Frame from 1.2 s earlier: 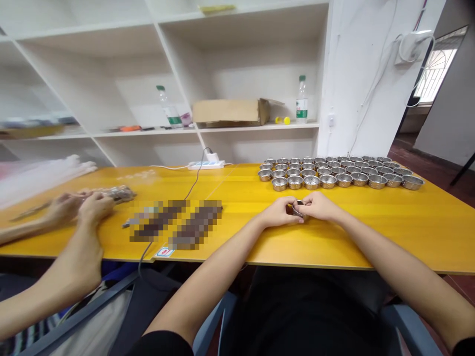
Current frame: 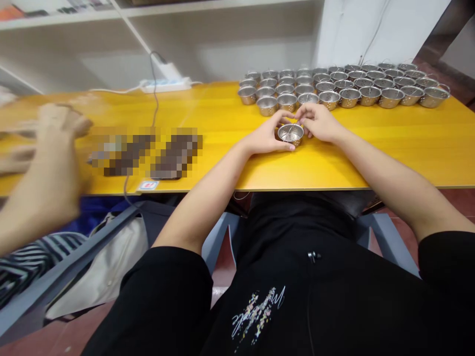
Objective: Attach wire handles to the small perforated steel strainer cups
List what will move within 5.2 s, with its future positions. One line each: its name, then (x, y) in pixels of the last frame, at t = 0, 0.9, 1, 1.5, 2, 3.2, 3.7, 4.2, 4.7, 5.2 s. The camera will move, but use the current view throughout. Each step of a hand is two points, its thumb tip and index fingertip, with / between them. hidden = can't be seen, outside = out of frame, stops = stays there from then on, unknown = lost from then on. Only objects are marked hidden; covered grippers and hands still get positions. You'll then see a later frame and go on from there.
left hand: (297, 153)/(295, 119) (297, 153)/(292, 126) (297, 154)/(292, 126) (298, 152)/(292, 125) (297, 152)/(292, 124) (297, 141)/(292, 125) (296, 153)/(291, 123) (292, 131)/(285, 128) (283, 137)/(287, 123) (284, 143)/(288, 124)
right hand: (292, 123)/(296, 119) (292, 127)/(292, 124) (294, 127)/(292, 124) (296, 126)/(291, 123) (295, 127)/(291, 125) (291, 128)/(292, 130) (290, 131)/(289, 129) (289, 132)/(290, 131) stops

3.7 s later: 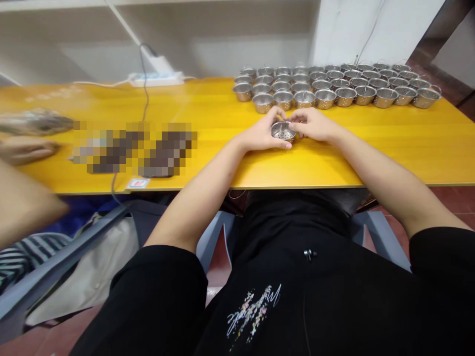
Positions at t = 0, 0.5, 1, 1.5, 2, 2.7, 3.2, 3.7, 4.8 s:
left hand: (292, 151)/(287, 121) (288, 129)/(281, 126) (279, 135)/(283, 121) (279, 141)/(284, 122) (281, 138)/(284, 126) (289, 139)/(281, 131) (294, 134)/(285, 130) (285, 139)/(286, 130) (291, 135)/(287, 125)

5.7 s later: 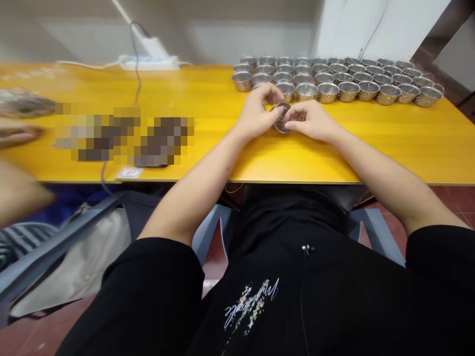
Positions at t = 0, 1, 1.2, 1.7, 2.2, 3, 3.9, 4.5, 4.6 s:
left hand: (292, 103)/(283, 102) (291, 104)/(287, 109) (292, 105)/(287, 111) (287, 100)/(288, 112) (295, 122)/(290, 112) (297, 126)/(289, 113) (294, 128)/(290, 112) (294, 127)/(290, 104) (294, 128)/(291, 105)
right hand: (282, 129)/(285, 124) (276, 108)/(295, 117) (274, 106)/(294, 119) (272, 108)/(293, 118) (273, 107)/(294, 118) (273, 106)/(295, 119) (273, 109)/(295, 124) (274, 116)/(291, 118) (274, 116)/(292, 117)

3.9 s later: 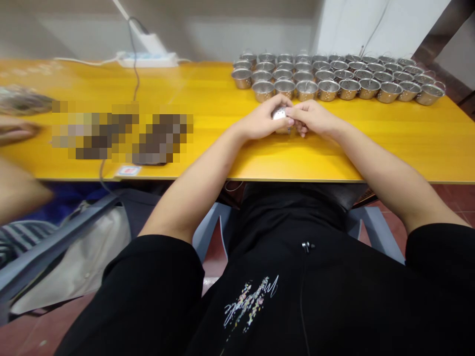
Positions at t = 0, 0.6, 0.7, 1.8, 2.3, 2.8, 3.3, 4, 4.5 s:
right hand: (272, 107)/(294, 122) (274, 114)/(291, 116) (274, 114)/(291, 116) (278, 107)/(300, 111) (278, 105)/(299, 113) (277, 108)/(298, 112) (277, 111)/(297, 113) stops

